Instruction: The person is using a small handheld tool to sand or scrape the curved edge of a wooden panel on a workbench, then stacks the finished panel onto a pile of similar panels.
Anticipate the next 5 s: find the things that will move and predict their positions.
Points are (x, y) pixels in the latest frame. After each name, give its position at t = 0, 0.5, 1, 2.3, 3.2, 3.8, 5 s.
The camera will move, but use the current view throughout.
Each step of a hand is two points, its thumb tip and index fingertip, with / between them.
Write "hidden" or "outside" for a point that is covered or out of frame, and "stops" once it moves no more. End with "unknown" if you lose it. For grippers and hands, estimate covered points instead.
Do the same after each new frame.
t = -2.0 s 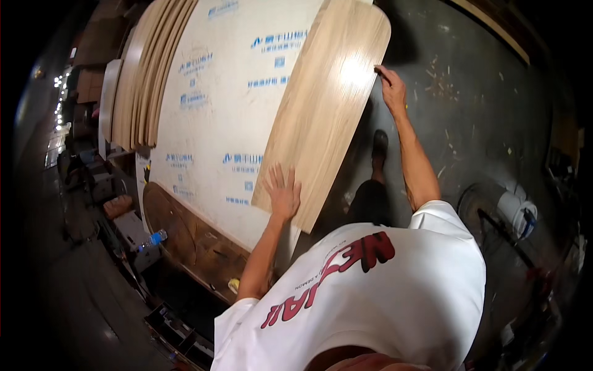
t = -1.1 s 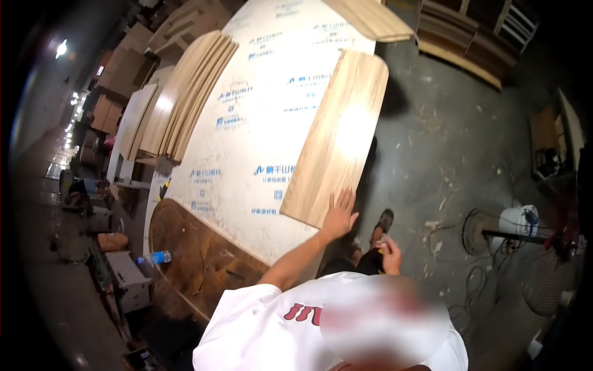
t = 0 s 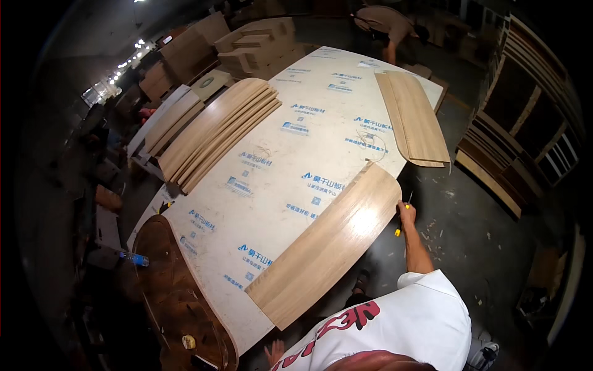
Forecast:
wooden panel with rounded corner: (332, 243) (338, 253) (307, 267) (307, 279) stops
yellow and black utility knife: (402, 219) (420, 239) (382, 311) (383, 262) (379, 300) (383, 278) (334, 329)
left hand: (288, 349)/(282, 338) (268, 317)/(279, 319) (286, 263)/(286, 265) (326, 245)/(318, 233) (326, 244)/(318, 232) (347, 258)/(346, 240) (345, 256)/(345, 240)
right hand: (397, 201)/(399, 206) (412, 221)/(412, 226) (380, 294)/(378, 300) (382, 264)/(377, 255) (372, 299)/(366, 292) (382, 276)/(379, 267) (332, 326)/(336, 317)

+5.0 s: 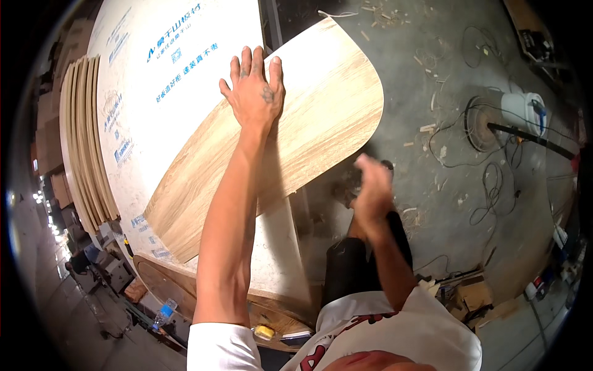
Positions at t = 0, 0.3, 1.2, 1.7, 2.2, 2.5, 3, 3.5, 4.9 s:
wooden panel with rounded corner: (264, 139) (264, 140) (263, 143) (246, 146) (247, 128) (246, 128) (252, 151) (256, 151) (238, 162)
yellow and black utility knife: (373, 176) (400, 47) (396, 155) (425, 258) (442, 204) (445, 159) (363, 22) (384, 35) (442, 150)
left hand: (277, 62)/(257, 49) (279, 61)/(260, 49) (273, 64)/(254, 53) (347, 147)/(356, 115) (358, 92)/(347, 62) (359, 80)/(334, 55) (246, 95)/(222, 95) (248, 93)/(223, 96) (324, 152)/(331, 117)
right hand: (367, 176)/(359, 157) (382, 45)/(353, 27) (375, 155)/(356, 143) (440, 232)/(441, 216) (446, 171)/(437, 164) (438, 133)/(428, 120) (340, 27)/(317, 26) (370, 52)/(341, 53) (445, 124)/(442, 115)

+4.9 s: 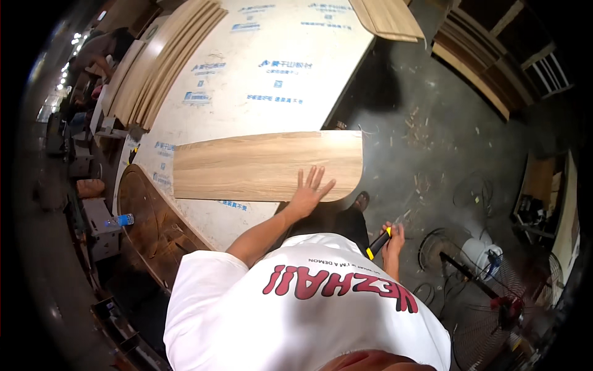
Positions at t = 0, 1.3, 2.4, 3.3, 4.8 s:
wooden panel with rounded corner: (269, 167) (264, 176) (271, 180) (269, 181) (292, 147)
yellow and black utility knife: (383, 239) (384, 154) (374, 151) (405, 180) (383, 247)
left hand: (315, 196)/(331, 181) (274, 155)/(256, 152) (268, 159)/(250, 162) (268, 162)/(249, 166) (354, 137)/(341, 134)
right hand: (394, 225)/(396, 220) (384, 160)/(385, 157) (379, 149)/(383, 152) (409, 189)/(408, 187) (391, 234)/(383, 234)

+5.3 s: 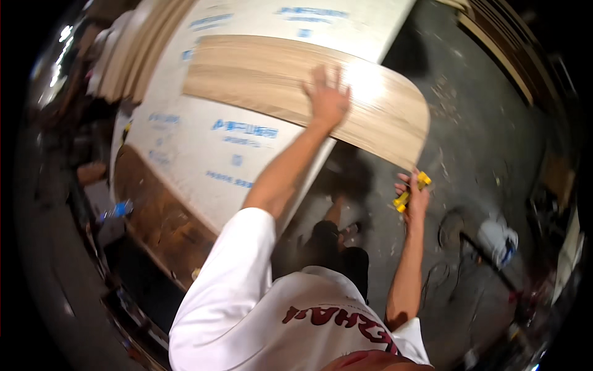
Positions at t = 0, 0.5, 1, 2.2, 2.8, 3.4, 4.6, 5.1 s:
wooden panel with rounded corner: (310, 91) (321, 92) (300, 85) (329, 103) (334, 103) (333, 95) (278, 92) (272, 95)
yellow and black utility knife: (412, 190) (406, 180) (411, 189) (427, 152) (436, 113) (421, 83) (239, 37) (212, 39)
left hand: (350, 88)/(337, 67) (349, 77)/(327, 55) (349, 75)/(338, 55) (349, 82)/(336, 60) (345, 90)/(335, 66) (347, 101)/(338, 74) (357, 96)/(353, 92) (360, 101)/(355, 92)
right hand: (414, 173)/(411, 169) (400, 191)/(413, 177) (404, 192)/(416, 187) (424, 156)/(433, 150) (437, 120)/(439, 107) (425, 90)/(417, 75) (242, 39)/(237, 35) (204, 39)/(205, 34)

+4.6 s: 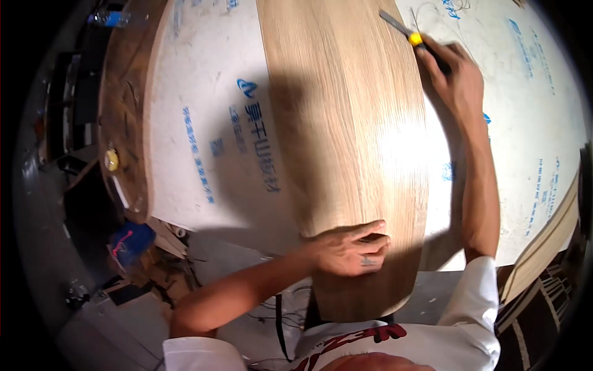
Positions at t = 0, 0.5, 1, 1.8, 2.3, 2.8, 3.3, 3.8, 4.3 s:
wooden panel with rounded corner: (347, 134) (341, 124) (358, 178) (349, 255) (348, 250) (345, 242) (347, 239) (345, 242) (344, 247)
yellow and black utility knife: (422, 45) outside (443, 303) (409, 272) (394, 298) (329, 314) (378, 317) (387, 310) (304, 318)
left hand: (368, 260)/(372, 253) (360, 270)/(373, 258) (382, 261)/(407, 248) (389, 255)/(412, 236) (391, 252)/(413, 233) (395, 253)/(420, 231) (394, 255)/(419, 233) (393, 250)/(418, 231) (393, 256)/(416, 237)
right hand: (419, 52)/(424, 38) outside (440, 293)/(456, 285) (408, 267)/(405, 259) (392, 295)/(393, 289) (327, 312)/(330, 308) (372, 313)/(377, 309) (386, 302)/(387, 296) (303, 316)/(305, 311)

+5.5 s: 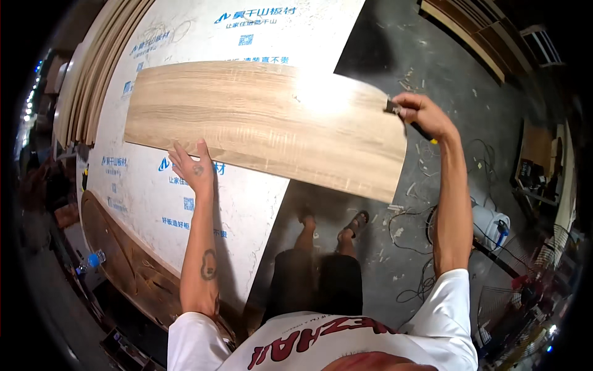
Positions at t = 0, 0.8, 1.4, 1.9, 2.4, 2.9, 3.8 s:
wooden panel with rounded corner: (267, 119) (304, 108) (315, 87) (320, 73) (320, 82) (316, 88) (295, 159)
yellow and black utility knife: (412, 122) (355, 237) (395, 78) (397, 16) (395, 22) (373, 114) (363, 170)
left hand: (203, 141)/(174, 145) (284, 76)/(276, 59) (287, 82)/(270, 59) (290, 84)/(274, 58) (292, 81)/(276, 54) (290, 81)/(269, 59) (284, 132)/(268, 105)
right hand: (399, 117)/(390, 110) (364, 220)/(364, 207) (393, 55)/(391, 44) (395, 11)/(394, 3) (396, 22)/(392, 13) (373, 102)/(365, 93) (366, 159)/(361, 146)

